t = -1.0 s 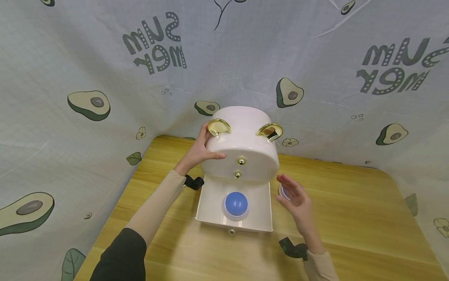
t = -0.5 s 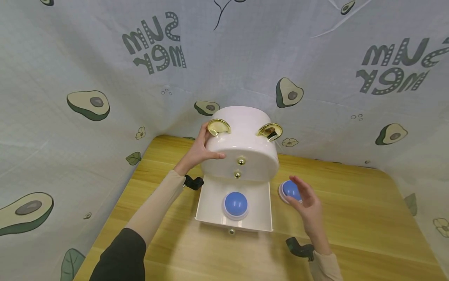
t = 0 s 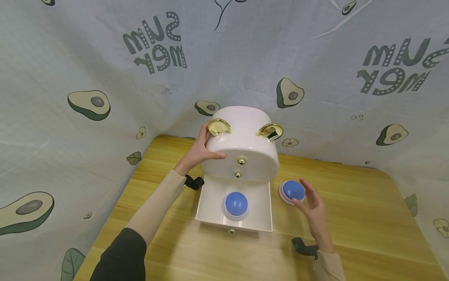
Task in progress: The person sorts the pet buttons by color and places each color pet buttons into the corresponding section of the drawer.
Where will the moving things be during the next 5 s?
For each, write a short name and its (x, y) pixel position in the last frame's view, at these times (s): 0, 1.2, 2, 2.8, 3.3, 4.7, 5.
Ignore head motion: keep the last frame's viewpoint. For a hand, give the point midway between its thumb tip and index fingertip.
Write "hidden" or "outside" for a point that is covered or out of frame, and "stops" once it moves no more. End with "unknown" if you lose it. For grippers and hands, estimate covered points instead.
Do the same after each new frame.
blue pet button with white base: (292, 192) (293, 192) (293, 192) (297, 188) (271, 195) (212, 201) (215, 205)
right hand: (307, 191) (306, 192) (305, 191) (311, 189) (284, 195) (223, 201) (222, 201)

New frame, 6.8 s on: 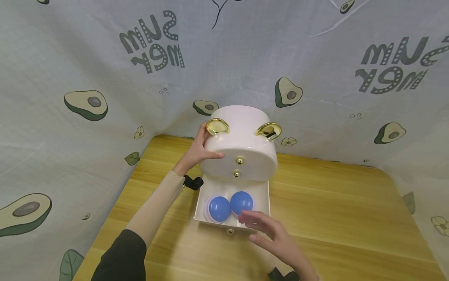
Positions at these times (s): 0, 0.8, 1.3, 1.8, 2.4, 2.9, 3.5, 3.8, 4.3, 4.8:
blue pet button with white base: (218, 209) (218, 209) (218, 209) (218, 209) (218, 199) (220, 195) (225, 186) (225, 185) (225, 184) (226, 182)
blue pet button with white base: (241, 204) (241, 204) (241, 204) (241, 204) (242, 195) (242, 188) (241, 181) hidden hidden hidden
white drawer with gold knob: (233, 208) (233, 208) (233, 208) (233, 208) (232, 202) (233, 198) (234, 191) (235, 190) stops
right hand: (255, 226) (239, 251) (237, 245) (237, 241) (236, 229) (236, 222) (238, 208) (238, 206) (238, 203) (238, 199)

